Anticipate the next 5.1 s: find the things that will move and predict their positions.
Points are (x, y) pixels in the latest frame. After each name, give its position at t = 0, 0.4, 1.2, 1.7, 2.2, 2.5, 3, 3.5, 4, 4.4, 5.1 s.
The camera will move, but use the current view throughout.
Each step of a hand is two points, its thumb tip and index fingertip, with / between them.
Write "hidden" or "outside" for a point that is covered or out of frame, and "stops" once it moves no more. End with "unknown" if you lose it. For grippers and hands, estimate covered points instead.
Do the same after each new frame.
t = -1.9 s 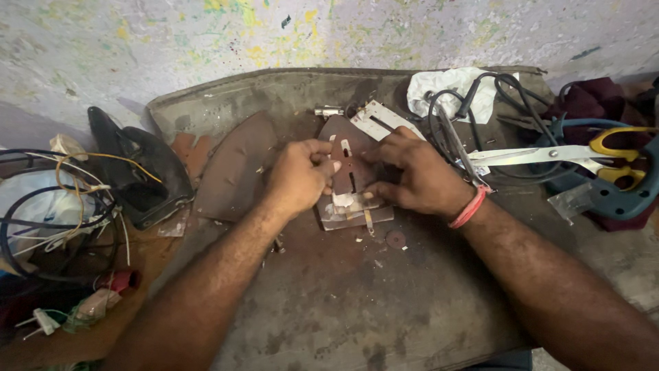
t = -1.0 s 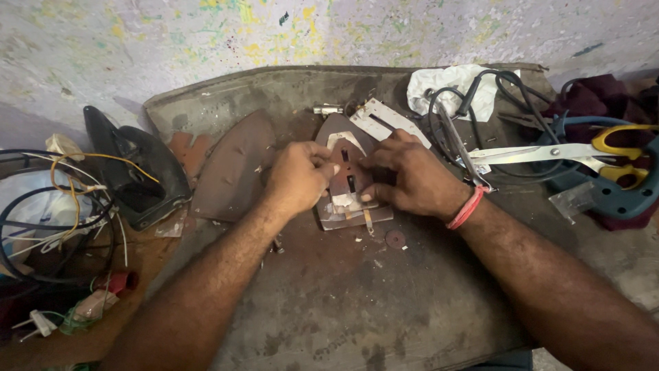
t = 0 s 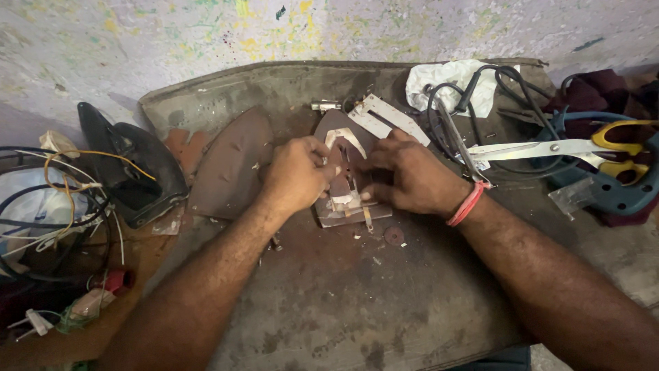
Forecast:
round rusty washer: (393, 235) (393, 235) (393, 235) (393, 235) (393, 235) (393, 235) (393, 235) (393, 235) (393, 235) (393, 237) (368, 129)
left hand: (336, 168)/(329, 158) (335, 184)/(336, 146) (340, 202)/(341, 146) (338, 202)/(341, 156) (333, 202)/(339, 157) (331, 202)/(338, 157) (332, 202)/(338, 158) (332, 196)/(338, 161) (332, 198)/(338, 162) (331, 196)/(337, 162) (318, 150)/(322, 121)
right hand: (367, 199)/(362, 168) (383, 176)/(377, 156) (385, 188)/(376, 175) (389, 186)/(373, 177) (389, 185)/(372, 176) (389, 185)/(374, 178) (386, 180)/(375, 167) (368, 180)/(359, 156) (426, 160)/(423, 145) (391, 247)/(393, 217) (373, 138)/(373, 134)

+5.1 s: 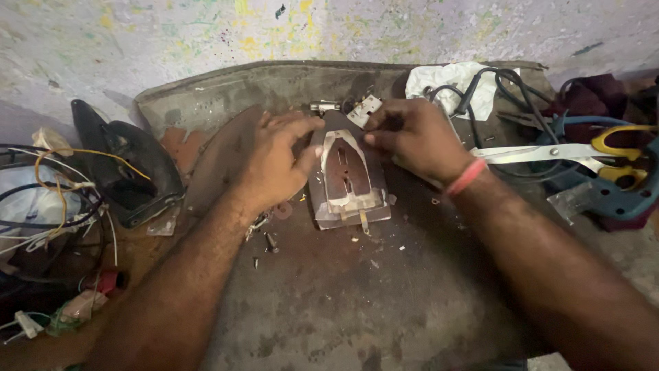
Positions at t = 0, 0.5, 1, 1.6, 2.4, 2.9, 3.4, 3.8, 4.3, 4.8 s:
round rusty washer: (367, 132) (339, 143) (341, 146) (339, 153) stops
round rusty washer: hidden (290, 181) (290, 181) (292, 177) (294, 182) (297, 153) (342, 165) (344, 177) (346, 183) (346, 183)
left hand: (317, 153)/(321, 124) (297, 132)/(301, 115) (275, 162)/(276, 158) (296, 194)/(294, 170) (299, 188)/(294, 175) (313, 150)/(296, 149) (338, 158)/(332, 156) (332, 166)/(330, 156) (333, 178)/(338, 142) (339, 204)/(340, 127)
right hand: (372, 141)/(372, 137) (345, 143)/(345, 134) (347, 145)/(346, 138) (361, 151)/(359, 139) (362, 150)/(359, 136) (359, 149)/(357, 138) (353, 170)/(348, 159) (356, 176)/(343, 172) (368, 160)/(361, 151) (364, 193)/(355, 170)

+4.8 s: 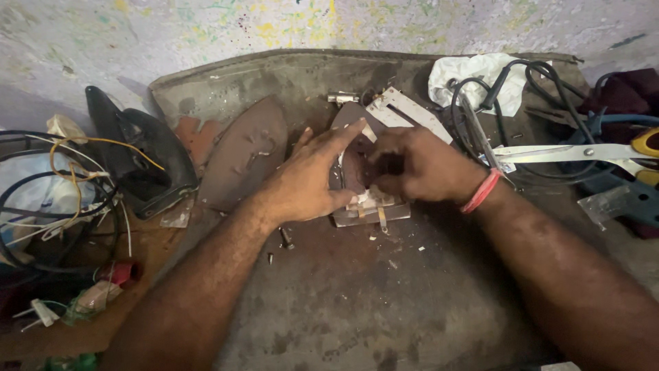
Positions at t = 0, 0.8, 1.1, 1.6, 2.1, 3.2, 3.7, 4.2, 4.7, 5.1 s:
left hand: (355, 199)/(359, 119) (351, 200)/(356, 119) (351, 197)/(355, 117) (351, 197)/(353, 116) (350, 196)/(352, 116) (348, 193)/(354, 127) (345, 192)/(350, 129) (346, 194)/(348, 130) (329, 170)/(332, 113) (331, 236)/(349, 136)
right hand: (381, 188)/(373, 164) (388, 193)/(373, 142) (383, 196)/(374, 141) (383, 194)/(374, 140) (385, 189)/(374, 138) (398, 171)/(388, 163) (399, 178)/(384, 163) (387, 170)/(384, 157) (382, 175)/(379, 153) (407, 201)/(410, 173)

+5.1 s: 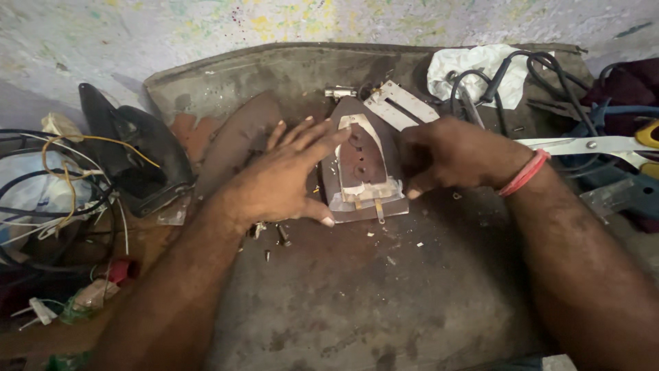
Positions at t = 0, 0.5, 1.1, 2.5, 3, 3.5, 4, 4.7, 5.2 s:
left hand: (329, 230)/(348, 129) (335, 221)/(340, 123) (345, 223)/(338, 121) (347, 207)/(341, 121) (351, 213)/(344, 125) (350, 212)/(345, 128) (295, 124)/(288, 85) (288, 202)/(286, 180) (287, 193)/(286, 187)
right hand: (406, 195)/(409, 166) (401, 202)/(413, 176) (397, 203)/(410, 178) (395, 199)/(416, 179) (393, 202)/(413, 180) (394, 201)/(413, 177) (401, 128)/(412, 115) (400, 130)/(404, 117) (399, 134)/(401, 119)

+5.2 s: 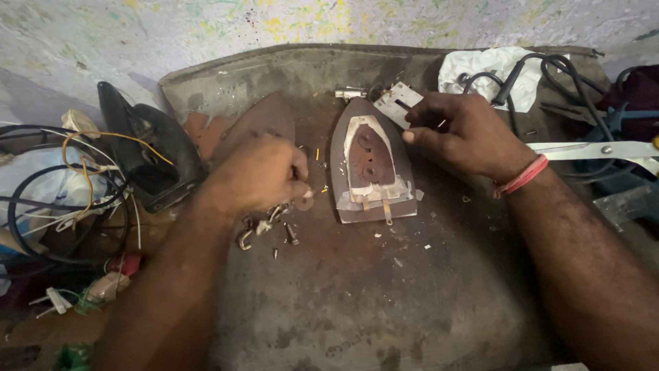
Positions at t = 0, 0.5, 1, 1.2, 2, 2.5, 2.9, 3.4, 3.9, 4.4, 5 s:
left hand: (299, 193)/(298, 187) (289, 128)/(290, 125) (379, 165)/(381, 152) (380, 171)/(387, 163) (381, 174)/(382, 165) (385, 171)/(383, 164) (388, 171)/(381, 165) (391, 172)/(375, 163) (372, 163)/(384, 152) (371, 175)/(380, 165) (377, 176)/(377, 167)
right hand: (411, 137)/(413, 123) (408, 139)/(411, 125) (407, 145)/(407, 125) (408, 146)/(410, 127) (408, 144)/(410, 126) (408, 146)/(409, 126) (407, 147)/(409, 128) (407, 149)/(408, 128) stops

